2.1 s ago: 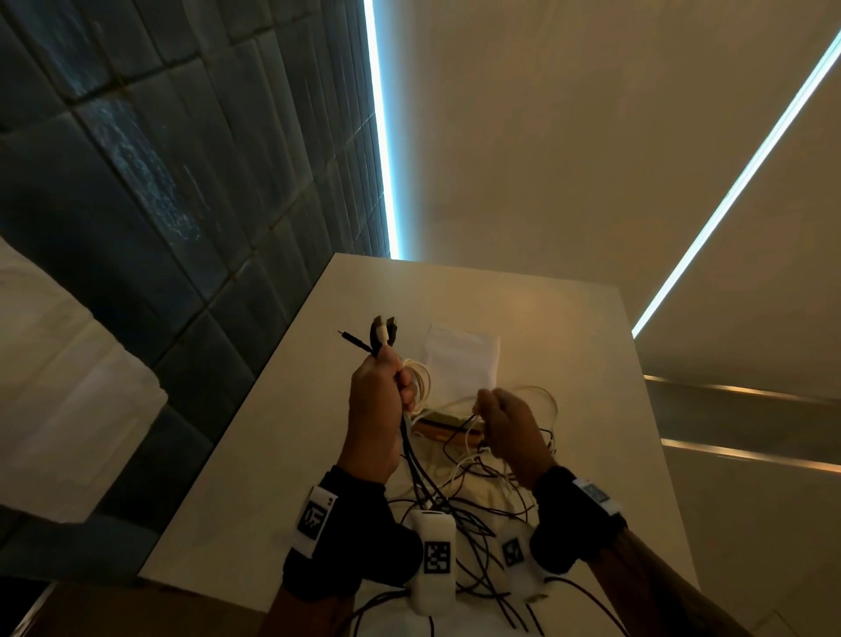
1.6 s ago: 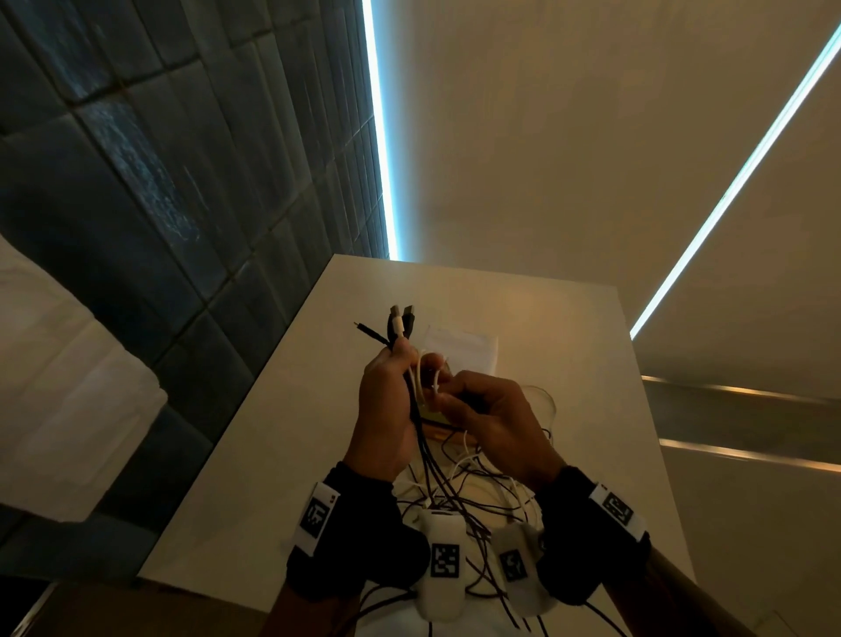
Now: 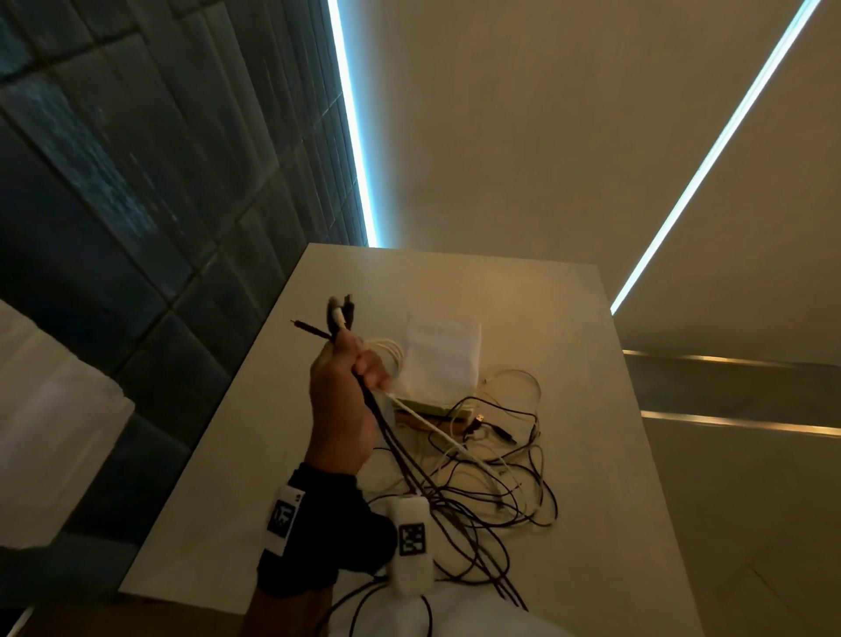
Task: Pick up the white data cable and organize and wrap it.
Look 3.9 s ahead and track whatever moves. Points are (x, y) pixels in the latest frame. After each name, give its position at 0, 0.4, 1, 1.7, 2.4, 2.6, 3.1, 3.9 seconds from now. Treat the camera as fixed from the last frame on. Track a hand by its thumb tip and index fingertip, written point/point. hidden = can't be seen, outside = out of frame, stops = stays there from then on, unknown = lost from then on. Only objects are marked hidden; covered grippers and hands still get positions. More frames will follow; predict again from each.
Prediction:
bundle of black and white cables: hidden hidden (423, 418) (442, 421) (402, 408) (373, 412) (434, 409) (378, 409)
white data cable: hidden hidden (443, 394) (465, 398) (437, 394) (395, 397) (456, 404) (428, 386)

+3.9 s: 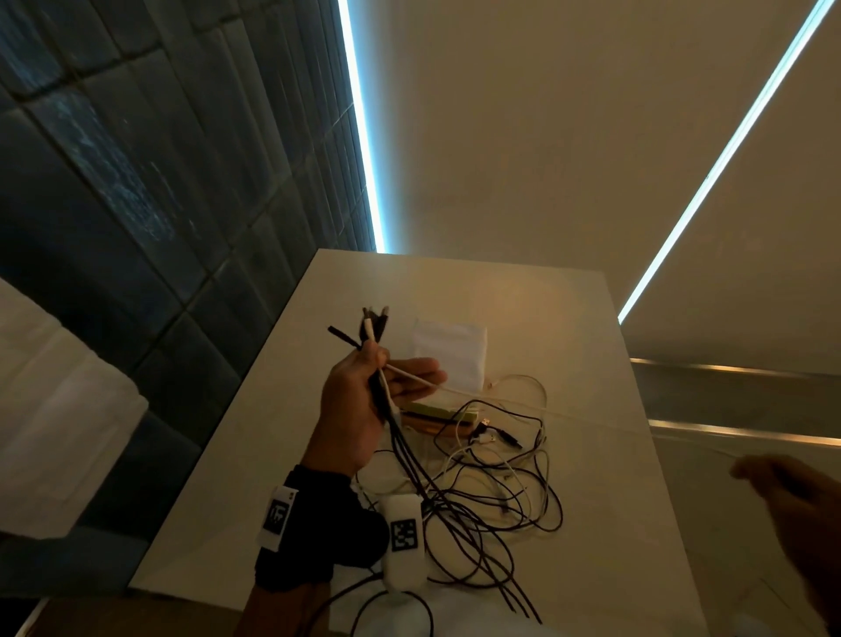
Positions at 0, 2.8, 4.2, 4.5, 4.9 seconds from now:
bundle of black and white cables: (385, 407) (388, 402) (436, 393) (427, 413) (442, 408)
white data cable: (434, 386) (424, 424) hidden hidden hidden
black data cable: (506, 437) (506, 437) (467, 384) (456, 384) (459, 385)
left hand: (378, 341)/(392, 365) (352, 313)/(368, 333) (459, 352)/(471, 365) (459, 354)/(461, 370) (451, 345)/(469, 366)
right hand: (747, 458)/(723, 460) (557, 490)/(564, 508) (472, 362)/(464, 360) (460, 388)/(460, 376) (462, 390)/(459, 400)

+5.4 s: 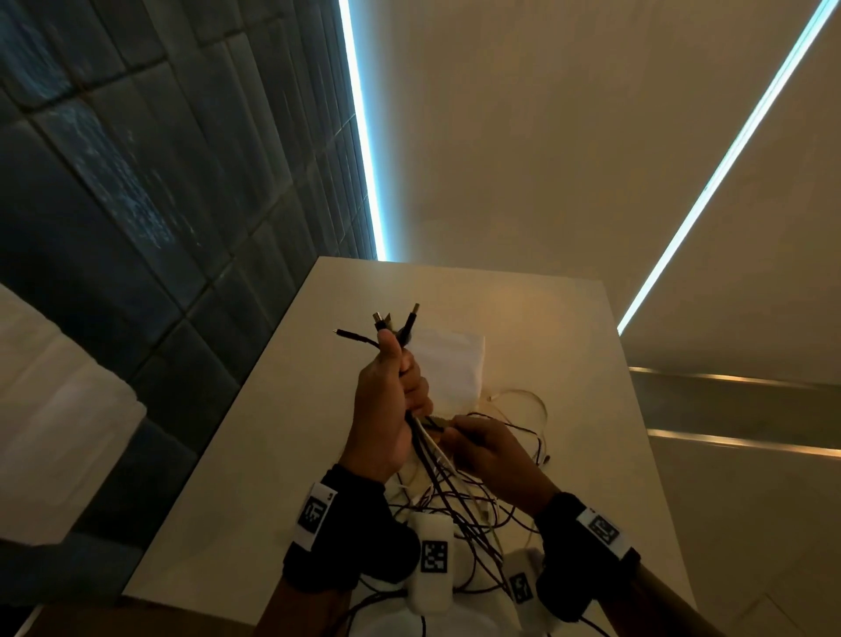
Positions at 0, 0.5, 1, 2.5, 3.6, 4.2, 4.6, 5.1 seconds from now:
bundle of black and white cables: (410, 418) (384, 419) (394, 425) (383, 425) (379, 421) (381, 420) (390, 416) (384, 423)
black data cable: (438, 423) (443, 441) (440, 359) (446, 394) (431, 430) (441, 353) (425, 388) (418, 380)
left hand: (383, 328)/(404, 370) (359, 339)/(375, 362) (376, 351)/(395, 373) (368, 347)/(385, 370) (355, 341)/(371, 371) (360, 346)/(378, 367) (366, 345)/(397, 360) (355, 345)/(369, 375)
right hand: (444, 429)/(448, 457) (471, 456)/(471, 478) (464, 384)/(460, 397) (480, 394)/(478, 407) (464, 446)/(459, 468) (485, 377)/(475, 382) (419, 417)/(416, 422) (436, 431)/(431, 452)

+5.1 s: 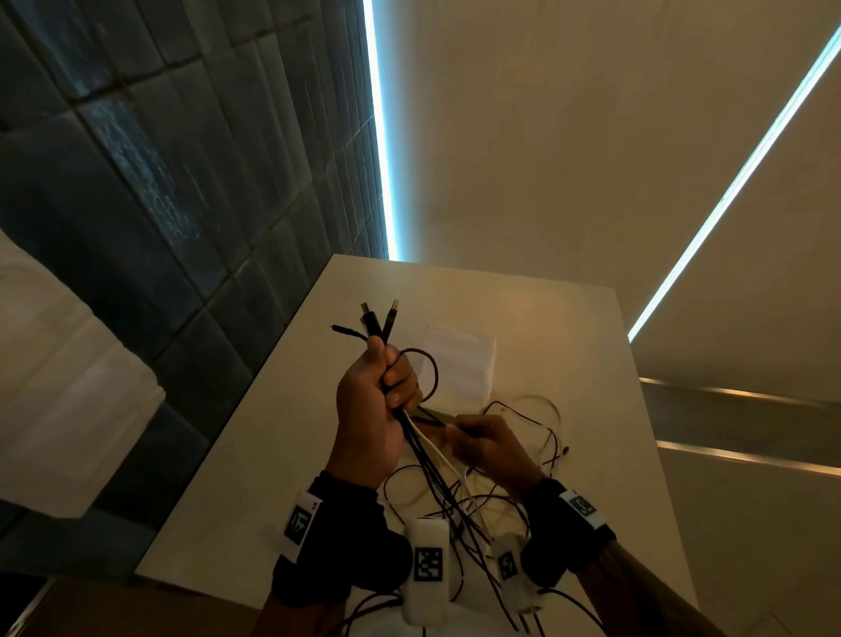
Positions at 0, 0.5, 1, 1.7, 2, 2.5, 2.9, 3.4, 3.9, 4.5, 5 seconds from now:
bundle of black and white cables: (399, 414) (392, 411) (403, 415) (377, 412) (370, 406) (445, 409) (436, 417) (399, 418) (475, 402) (429, 409) (407, 403)
black data cable: (432, 374) (427, 374) (437, 378) (489, 429) (555, 476) (468, 376) (493, 415) (572, 466) (516, 452) hidden hidden
left hand: (374, 337)/(388, 366) (373, 335)/(386, 364) (387, 345)/(407, 364) (365, 341)/(390, 369) (354, 339)/(371, 361) (432, 337)/(443, 362) (437, 355)/(468, 385) (400, 347)/(416, 373) (464, 334)/(477, 362) (392, 314)/(407, 337) (373, 309)/(388, 333)
right hand: (447, 427)/(441, 447) (480, 450)/(477, 471) (450, 367)/(442, 376) (631, 472)/(648, 509) (749, 535)/(739, 558) (561, 437)/(548, 424) (518, 437)/(511, 445) (767, 505)/(761, 531) (547, 452)/(530, 418) (617, 586)/(637, 632) unknown

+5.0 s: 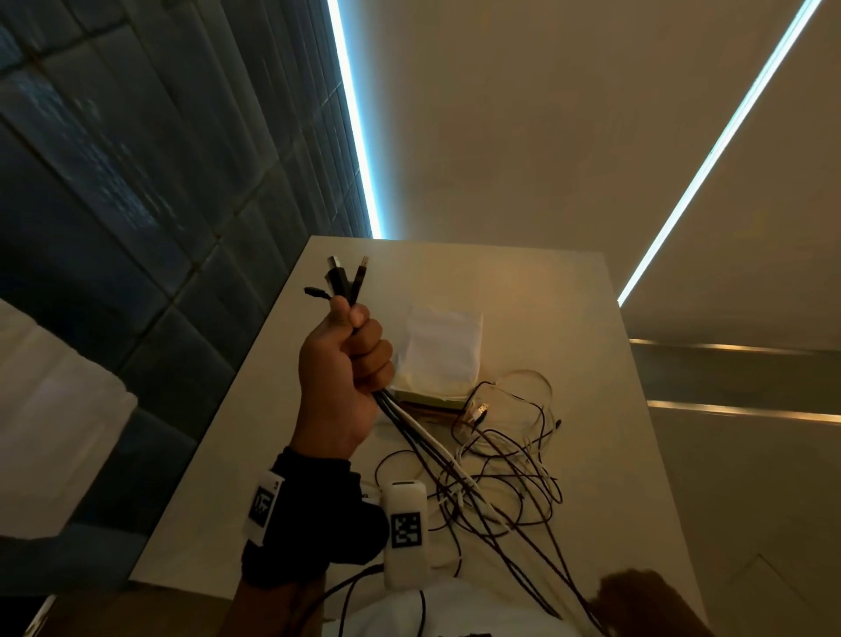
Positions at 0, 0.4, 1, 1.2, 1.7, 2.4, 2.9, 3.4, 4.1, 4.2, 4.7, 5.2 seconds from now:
bundle of black and white cables: (382, 398) (390, 411) (409, 414) (427, 417) (443, 413) (436, 408) (403, 413) (397, 417) (390, 412) (389, 411) (385, 417) (396, 407)
white data cable: hidden (521, 486) (520, 428) (522, 386) (465, 379) (444, 377) (437, 408) (428, 360) (414, 379) (414, 376) (409, 381) (401, 379)
left hand: (340, 300)/(356, 326) (359, 313)/(374, 342) (389, 322)/(405, 351) (417, 331)/(433, 359) (463, 350)/(469, 353) (424, 329)/(451, 348) (378, 326)/(384, 360) (369, 333)/(392, 350) (360, 326)/(373, 352) (359, 326)/(372, 352) (358, 334)/(370, 360) (365, 333)/(388, 349)

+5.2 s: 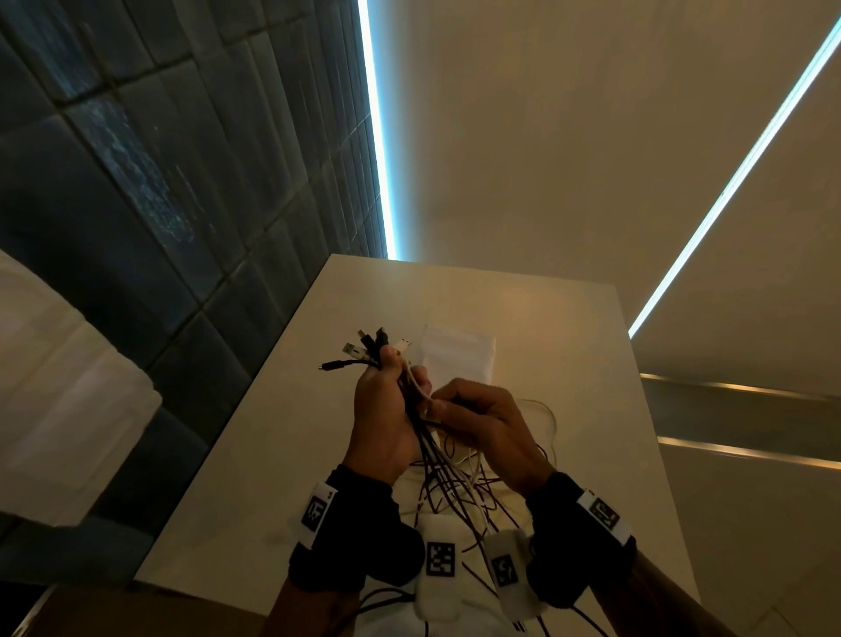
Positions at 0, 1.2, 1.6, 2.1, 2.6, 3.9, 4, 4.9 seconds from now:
bundle of black and white cables: (414, 418) (405, 426) (416, 417) (411, 418) (398, 426) (409, 419) (408, 417) (416, 419)
left hand: (388, 345)/(410, 361) (383, 348)/(395, 369) (386, 346)/(413, 360) (387, 337)/(397, 362) (373, 346)/(383, 372) (389, 343)/(399, 366) (391, 344)/(398, 368) (397, 353)/(417, 362)
right hand: (435, 402)/(430, 414) (489, 422)/(485, 437) (442, 402)/(441, 415) (462, 438)/(460, 458) (478, 451)/(477, 469) (450, 431)/(449, 452) (456, 436)/(453, 455) (441, 386)/(437, 395)

